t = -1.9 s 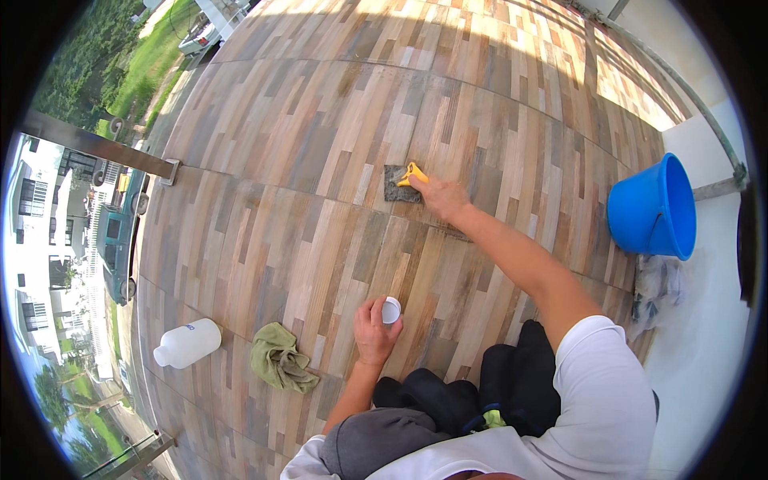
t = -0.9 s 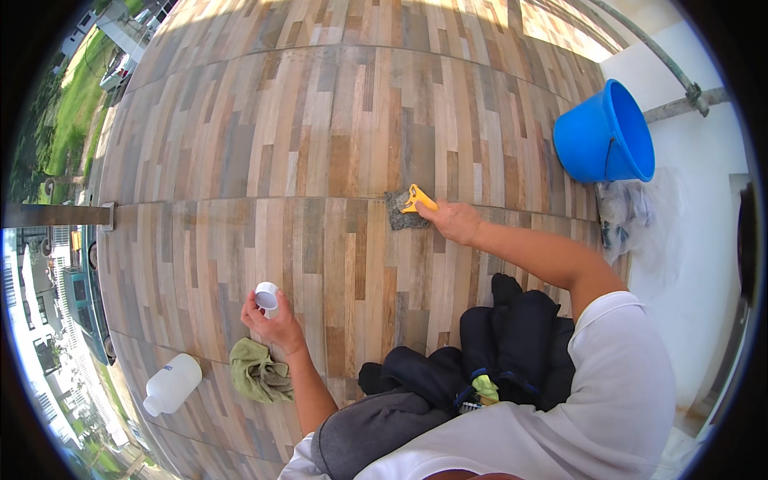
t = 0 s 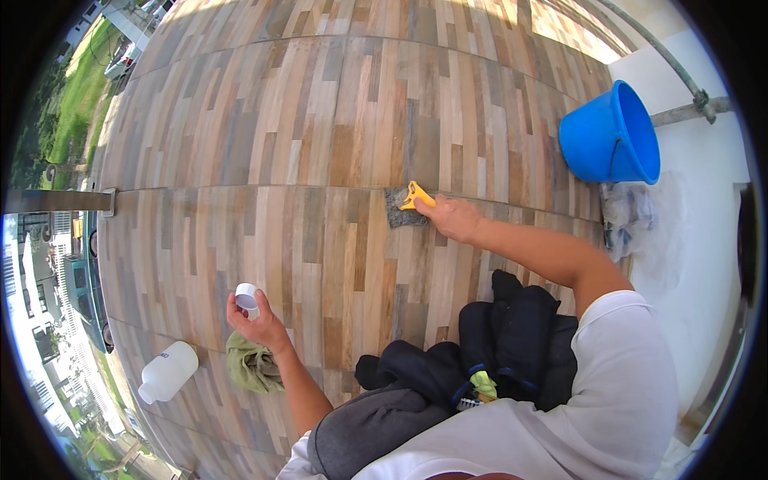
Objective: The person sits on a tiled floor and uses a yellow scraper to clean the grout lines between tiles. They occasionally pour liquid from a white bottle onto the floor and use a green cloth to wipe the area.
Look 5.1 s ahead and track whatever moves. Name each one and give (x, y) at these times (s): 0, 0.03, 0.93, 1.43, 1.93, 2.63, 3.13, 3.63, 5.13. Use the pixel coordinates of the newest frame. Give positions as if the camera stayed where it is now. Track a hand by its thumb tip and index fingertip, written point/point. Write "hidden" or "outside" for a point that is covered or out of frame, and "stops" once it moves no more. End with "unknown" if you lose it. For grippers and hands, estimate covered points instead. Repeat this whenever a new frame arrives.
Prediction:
yellow scraper: (419, 196) (382, 189) (354, 184) (469, 195) (332, 173) (480, 190) (431, 196) (414, 195) (411, 194)
dark gray scouring pad: (403, 208) (367, 201) (340, 198) (457, 206) (327, 183) (457, 205) (428, 204) (412, 201) (408, 201)
white bottle cap: (246, 296) (245, 295) (225, 317) (227, 315) (168, 394) (142, 395) stops
left hand: (256, 292)/(230, 294) (255, 293)/(229, 294) (230, 309)/(203, 321) (233, 307)/(205, 322) (171, 380)/(158, 398) (139, 382)/(134, 399) (140, 380)/(134, 405) (355, 326)/(331, 316) (370, 336)/(350, 328)
right hand: (426, 214)/(408, 200) (401, 212)/(383, 197) (372, 206)/(355, 197) (485, 214)/(473, 205) (349, 187)/(335, 181) (492, 207)/(482, 193) (448, 216)/(435, 204) (431, 210)/(421, 202) (424, 213)/(417, 206)

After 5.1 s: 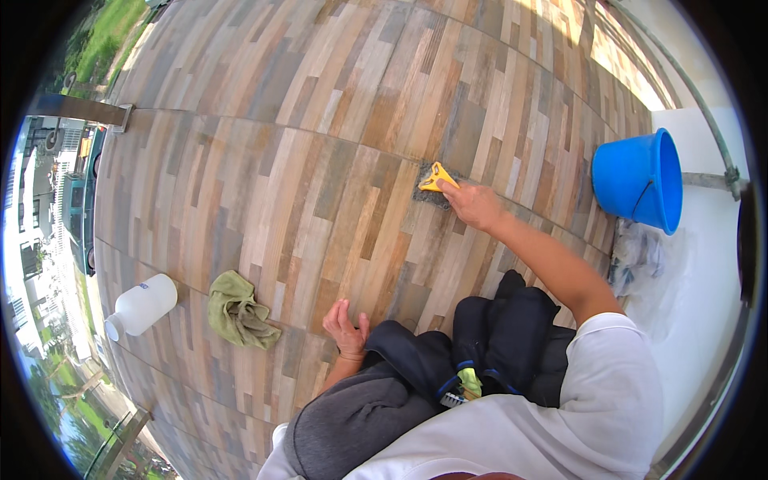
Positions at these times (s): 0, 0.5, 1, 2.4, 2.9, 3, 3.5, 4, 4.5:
yellow scraper: (439, 179) (376, 164) (474, 207) (548, 247) (481, 195) (479, 177) (457, 175) (514, 203) (429, 176)
dark gray scouring pad: (433, 185) (370, 170) (465, 211) (474, 198) (469, 183) (468, 166) (447, 165) (484, 193) (418, 166)
left hand: (362, 313)/(344, 300) (361, 314)/(345, 299) (376, 322)/(373, 307) (378, 316)/(383, 301) stops
right hand: (448, 201)/(442, 192) (395, 189)/(381, 173) (472, 228)/(473, 209) (536, 250)/(547, 243) (470, 212)/(476, 195) (471, 195)/(476, 177) (450, 197)/(453, 177) (500, 214)/(512, 201) (416, 202)/(421, 179)

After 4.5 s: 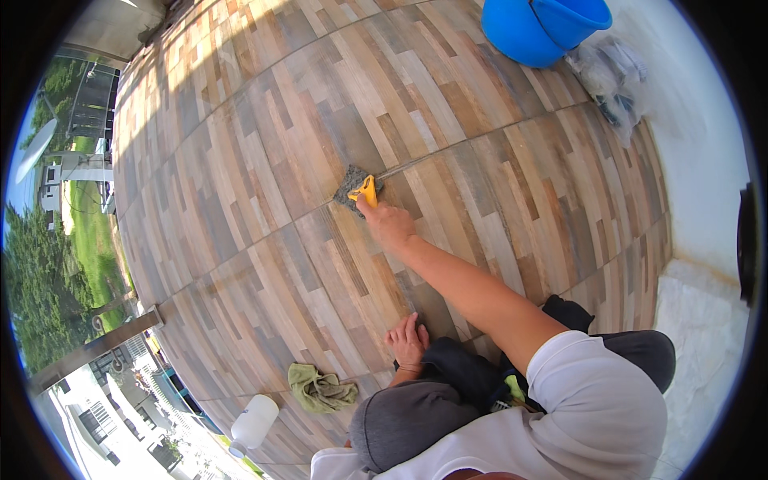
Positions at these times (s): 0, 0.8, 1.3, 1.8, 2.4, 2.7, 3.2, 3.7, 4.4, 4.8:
yellow scraper: (366, 192) (390, 183) (460, 166) (353, 194) (389, 183) (534, 139) (487, 158) (330, 208) (348, 186) (368, 235)
dark gray scouring pad: (356, 190) (381, 184) (448, 167) (345, 199) (385, 186) (493, 148) (479, 158) (324, 209) (342, 189) (362, 241)
right hand: (374, 219)/(363, 199) (403, 204)/(392, 192) (468, 187)/(455, 173) (362, 215)/(349, 202) (403, 203)/(388, 188) (528, 146)/(528, 135) (489, 166)/(495, 155) (337, 227)/(326, 212) (357, 206)/(348, 193) (380, 250)/(369, 234)

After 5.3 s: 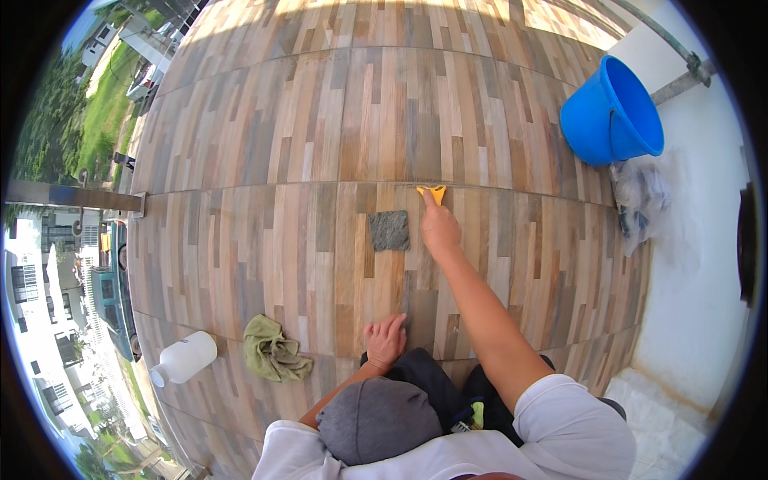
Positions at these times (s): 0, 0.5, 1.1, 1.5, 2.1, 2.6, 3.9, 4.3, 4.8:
yellow scraper: (433, 196) (430, 200) (435, 196) (439, 196) (434, 196) (427, 195) (423, 205) (417, 198) (416, 205)
right hand: (430, 216)/(429, 197) (425, 219)/(426, 200) (430, 218)/(431, 197) (435, 216)/(433, 194) (429, 216)/(428, 195) (423, 219)/(423, 196) (417, 220)/(417, 200) (413, 219)/(413, 200) (411, 223)/(409, 200)

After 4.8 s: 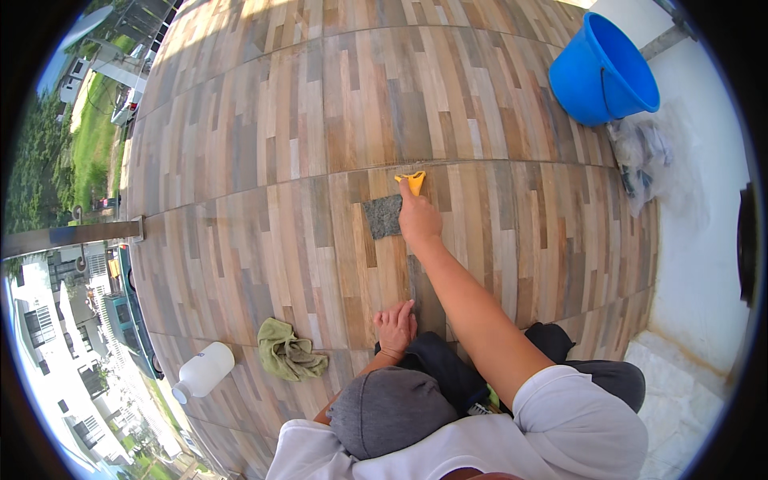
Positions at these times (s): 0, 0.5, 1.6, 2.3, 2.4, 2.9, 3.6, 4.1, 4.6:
yellow scraper: (413, 184) (411, 173) (402, 174) (443, 190) (448, 171) (445, 181) (445, 181) (455, 173) (458, 170)
right hand: (409, 203)/(405, 179) (406, 196)/(402, 173) (399, 205)/(395, 183) (439, 207)/(440, 186) (444, 193)/(443, 172) (444, 195)/(441, 174) (444, 197)/(442, 177) (452, 188)/(449, 169) (456, 191)/(454, 170)

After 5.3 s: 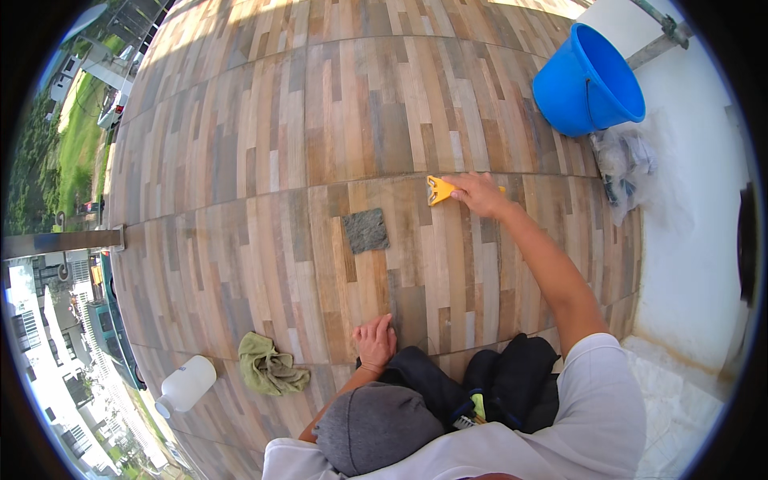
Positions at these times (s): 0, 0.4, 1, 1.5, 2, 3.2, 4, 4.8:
yellow scraper: (443, 190) (434, 190) (429, 184) (426, 187) (425, 155) (436, 161) (422, 161) (389, 164)
right hand: (452, 193)/(444, 179) (446, 190)/(436, 179) (438, 185)/(429, 175) (431, 187)/(422, 178) (431, 164)/(422, 153) (456, 172)/(432, 168) (440, 171)/(417, 168) (413, 176)/(389, 172)

